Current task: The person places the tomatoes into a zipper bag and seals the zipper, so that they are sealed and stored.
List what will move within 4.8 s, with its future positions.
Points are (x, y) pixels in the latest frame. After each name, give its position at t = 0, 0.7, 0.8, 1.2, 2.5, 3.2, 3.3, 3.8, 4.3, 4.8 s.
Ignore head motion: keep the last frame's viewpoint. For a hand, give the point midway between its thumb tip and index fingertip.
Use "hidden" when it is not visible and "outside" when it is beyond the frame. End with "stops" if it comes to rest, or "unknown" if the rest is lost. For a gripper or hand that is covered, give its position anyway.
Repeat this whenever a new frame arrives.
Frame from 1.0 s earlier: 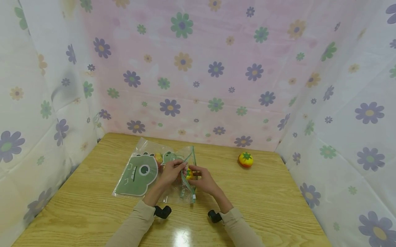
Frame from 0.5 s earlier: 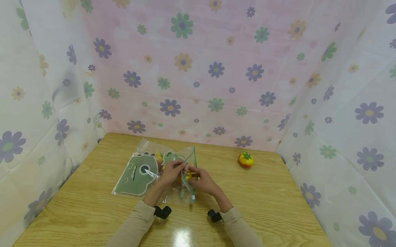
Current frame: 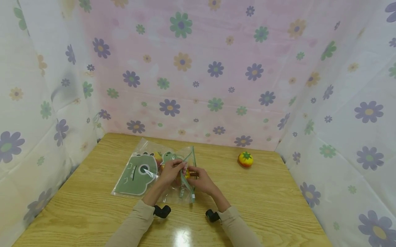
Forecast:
right hand: (189, 173) (190, 174) (191, 174) (198, 171) (244, 163) (255, 160) stops

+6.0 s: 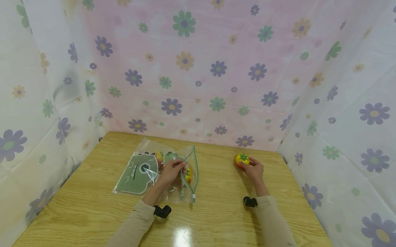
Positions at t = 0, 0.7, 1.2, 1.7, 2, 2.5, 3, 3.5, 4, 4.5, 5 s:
red and yellow tomato: (242, 161) (231, 162) (220, 166) (211, 172) (206, 175) (200, 177) (197, 177) (195, 176) (194, 176) (192, 175) (190, 175)
right hand: (248, 161) (237, 163) (226, 166) (216, 171) (212, 174) (206, 177) (202, 176) (199, 176) (198, 176) (199, 175) (195, 175)

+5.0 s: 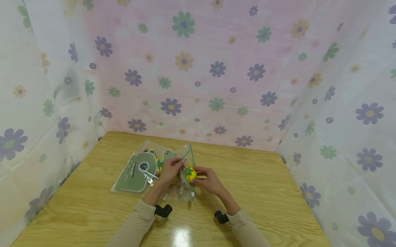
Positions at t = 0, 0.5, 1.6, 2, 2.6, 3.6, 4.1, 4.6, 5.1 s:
red and yellow tomato: (189, 174) (188, 174) (183, 177) stops
left hand: (189, 161) (189, 160) (190, 162) (190, 163) (189, 164) (191, 165) (191, 169) (188, 190) (184, 203)
right hand: (194, 175) (193, 174) (189, 175) (189, 177) (191, 177) (199, 177) (206, 170) (206, 157) (196, 152)

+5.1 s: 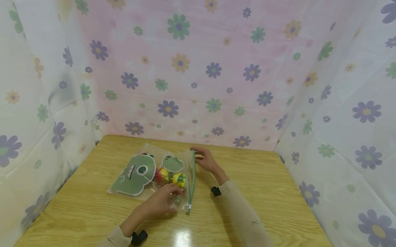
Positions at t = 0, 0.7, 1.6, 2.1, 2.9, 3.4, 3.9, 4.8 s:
clear zipper bag with green cartoon print: (156, 175) (156, 175) (165, 165) (176, 155) (182, 154) (184, 154) (188, 163) (188, 164)
red and yellow tomato: (163, 176) (163, 175) (169, 165) (175, 160) (183, 157) (185, 159) (187, 164) (188, 164)
red and yellow tomato: (179, 180) (180, 181) (186, 168) (185, 154) (186, 146) (189, 147) (193, 150) (196, 151)
left hand: (182, 205) (181, 205) (175, 175) (167, 155) (159, 142) (162, 134) stops
right hand: (194, 154) (198, 158) (208, 150) (213, 144) (225, 133) (226, 130) (228, 131) (229, 132)

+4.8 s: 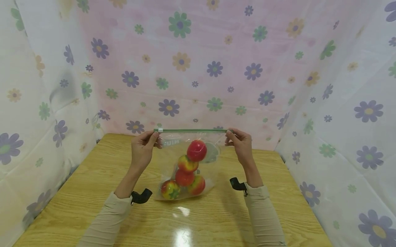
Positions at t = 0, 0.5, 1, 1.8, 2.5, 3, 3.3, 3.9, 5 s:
left hand: (162, 134) (162, 133) (162, 132) (165, 133) (169, 133) (170, 132) (171, 132) (168, 131) (164, 131)
right hand: (230, 131) (230, 133) (230, 132) (230, 123) (179, 129) (173, 131) (173, 131) (175, 132) (181, 133)

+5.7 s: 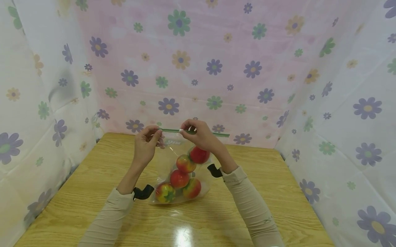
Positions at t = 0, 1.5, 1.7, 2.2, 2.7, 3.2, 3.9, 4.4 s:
left hand: (165, 131) (163, 132) (163, 132) (163, 133) (159, 132) (156, 132) stops
right hand: (184, 133) (202, 136) (202, 137) (203, 138) (211, 140) (220, 138) (222, 134) (225, 133)

